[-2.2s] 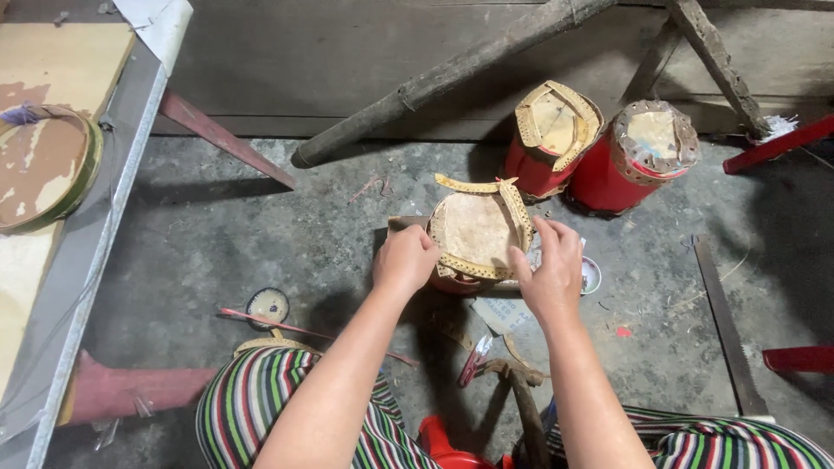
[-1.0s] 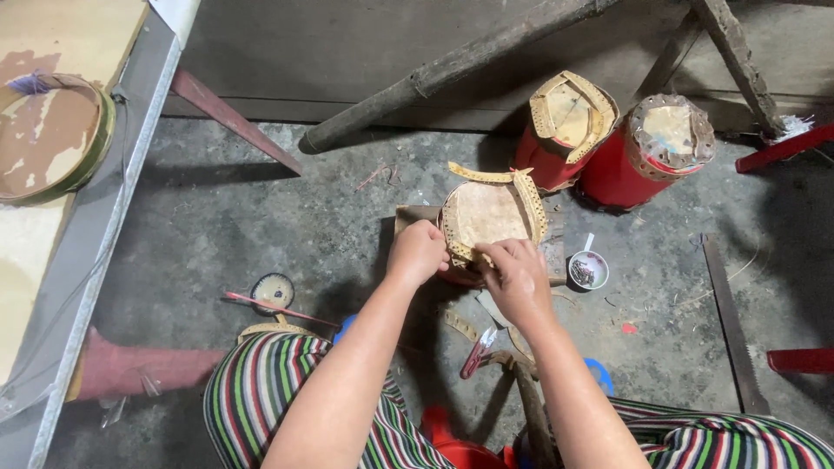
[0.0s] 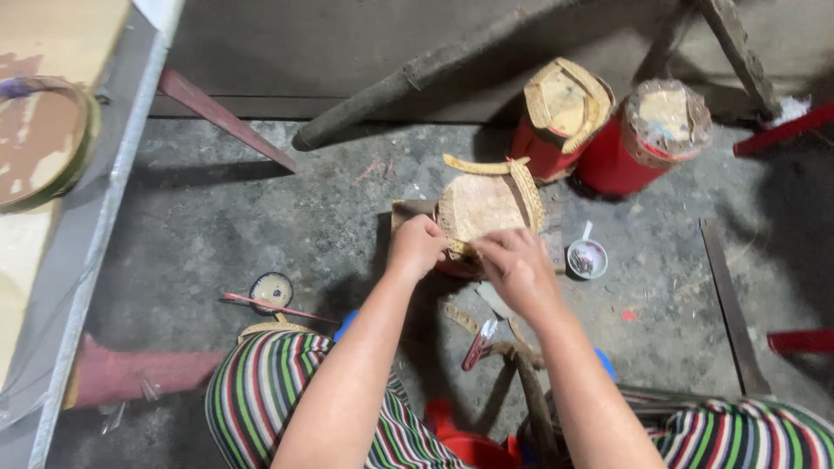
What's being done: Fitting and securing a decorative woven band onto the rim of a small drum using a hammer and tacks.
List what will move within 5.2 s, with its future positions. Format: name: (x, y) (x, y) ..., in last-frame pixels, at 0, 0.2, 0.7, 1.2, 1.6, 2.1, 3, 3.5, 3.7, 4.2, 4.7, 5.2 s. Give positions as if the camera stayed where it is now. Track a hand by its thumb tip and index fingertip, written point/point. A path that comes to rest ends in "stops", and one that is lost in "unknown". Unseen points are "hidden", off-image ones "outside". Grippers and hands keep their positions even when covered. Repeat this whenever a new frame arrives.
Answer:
yellow woven band: (463, 246) (489, 251) stops
left hand: (444, 243)/(442, 242) (442, 244)/(440, 241) (386, 235)/(380, 226) (406, 323)/(406, 282) (411, 327)/(409, 286) (398, 330)/(400, 284) (375, 332)/(386, 296) (399, 327)/(409, 295) (417, 332)/(422, 295) (428, 333)/(428, 296) (423, 341)/(425, 296) (428, 336)/(428, 295)
right hand: (489, 256)/(476, 248) (589, 220)/(579, 209) (537, 301)/(531, 297) (482, 338)/(470, 332) (490, 336)/(486, 333) (557, 309)/(558, 307) (609, 302)/(620, 290) (576, 290)/(583, 274) (574, 292)/(582, 271) (574, 293)/(570, 274) (576, 295)/(578, 277) (576, 296)/(577, 282)

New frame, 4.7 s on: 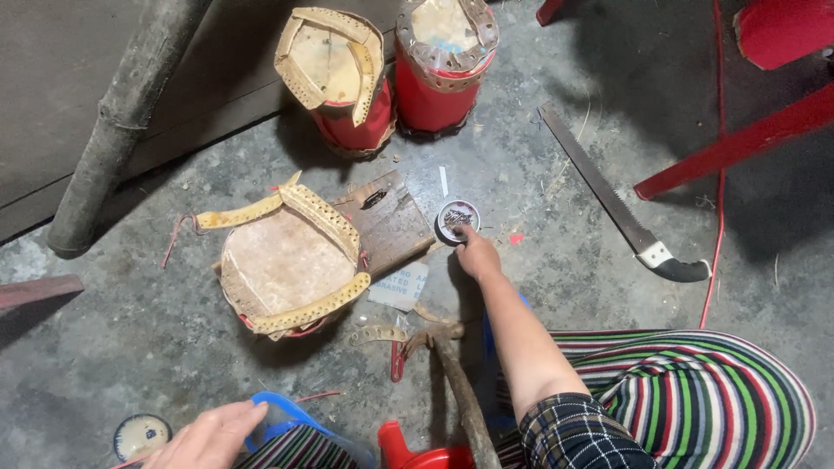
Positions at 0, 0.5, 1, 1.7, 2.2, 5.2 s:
right hand: (463, 247)/(458, 228) (464, 247)/(460, 232) (463, 247)/(460, 234) (458, 245)/(459, 243) (474, 226)/(470, 229) (550, 209)/(556, 204)

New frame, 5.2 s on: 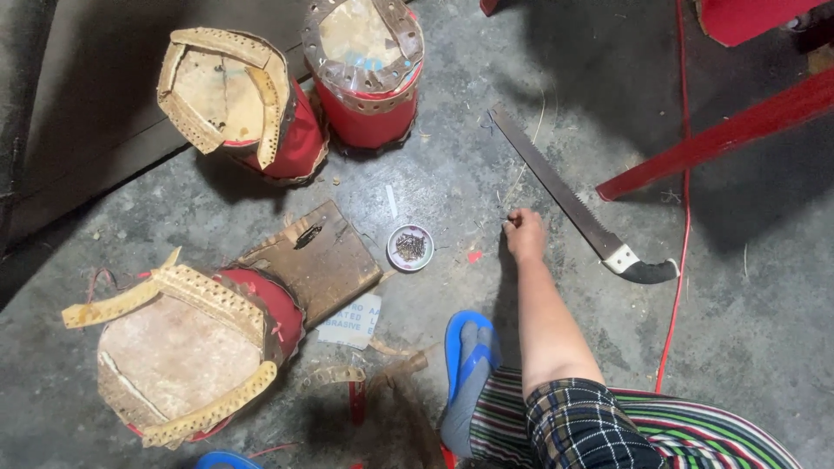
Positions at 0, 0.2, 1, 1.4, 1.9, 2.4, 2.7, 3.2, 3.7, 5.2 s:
right hand: (509, 226)/(514, 220) (509, 223)/(510, 229) (478, 215)/(480, 217) (395, 215)/(396, 226) (415, 242)/(422, 256) (433, 250)/(434, 246) (425, 264)/(418, 253) (430, 259)/(421, 247) (415, 263)/(420, 243) (419, 264)/(413, 256)

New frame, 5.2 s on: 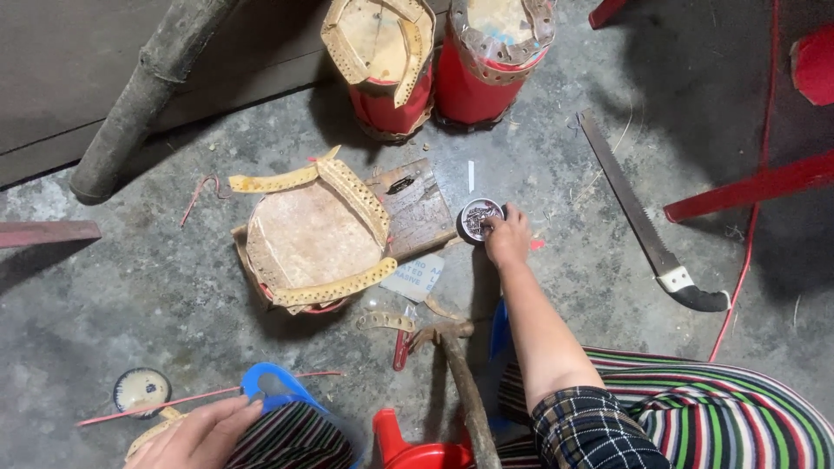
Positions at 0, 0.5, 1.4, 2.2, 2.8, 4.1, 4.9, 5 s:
left hand: (251, 450)/(262, 399) (265, 442)/(264, 394) (277, 459)/(263, 396) (271, 393)/(260, 338) (286, 314)/(285, 291) (273, 286)/(275, 294) (267, 297)/(273, 299) (272, 296)/(274, 299)
right hand: (486, 231)/(482, 224) (485, 229)/(480, 224) (481, 232)/(487, 214) (489, 210)/(486, 206) (397, 266)/(391, 255) (365, 273)/(369, 274) stops

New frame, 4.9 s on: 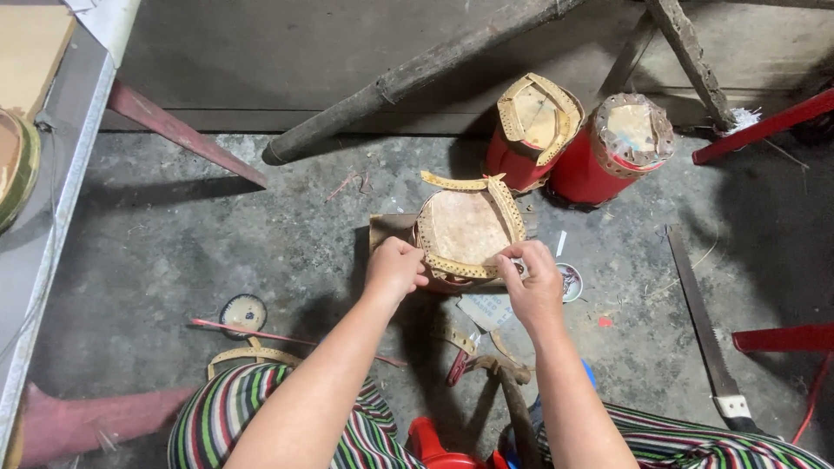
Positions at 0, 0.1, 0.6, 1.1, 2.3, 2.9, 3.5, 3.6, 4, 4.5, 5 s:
yellow woven band: (461, 268) (461, 268) (460, 268) (448, 263) (436, 255) (464, 268) (465, 272) stops
left hand: (419, 253)/(417, 258) (422, 254)/(416, 259) (427, 251)/(420, 260) (424, 263)/(426, 264) (412, 256)/(419, 257) (421, 270)/(420, 260) (437, 284)/(437, 282) (439, 285)/(440, 284) (434, 283)/(436, 281) (438, 283)/(439, 283) (443, 271)/(430, 264)
right hand: (496, 255)/(499, 257) (498, 255)/(501, 258) (492, 259)/(493, 259) (463, 262)/(457, 263) (440, 259)/(437, 259) (447, 258)/(445, 258) (448, 263)/(448, 262) (449, 263)/(448, 263) (447, 261)/(447, 262) (444, 262)/(447, 261) (440, 260)/(441, 257)

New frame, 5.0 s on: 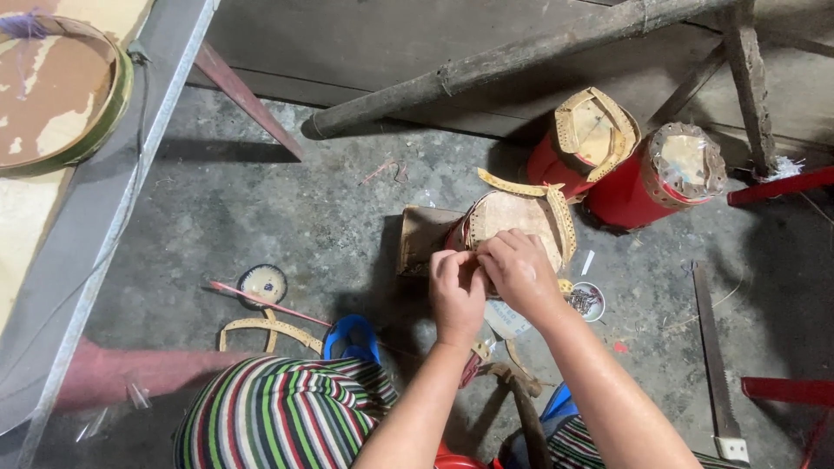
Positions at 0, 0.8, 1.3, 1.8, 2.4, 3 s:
wooden-handled claw hammer: (528, 416) (528, 416) (531, 411) (555, 403) (577, 350) (535, 338)
yellow woven band: (508, 276) (514, 276) (527, 280) (526, 276) (499, 270) (548, 286)
right hand: (481, 258)/(483, 255) (493, 262)/(488, 259) (496, 384)/(506, 355) (541, 382)/(537, 371) (548, 334)/(548, 305) (505, 317)/(514, 272)

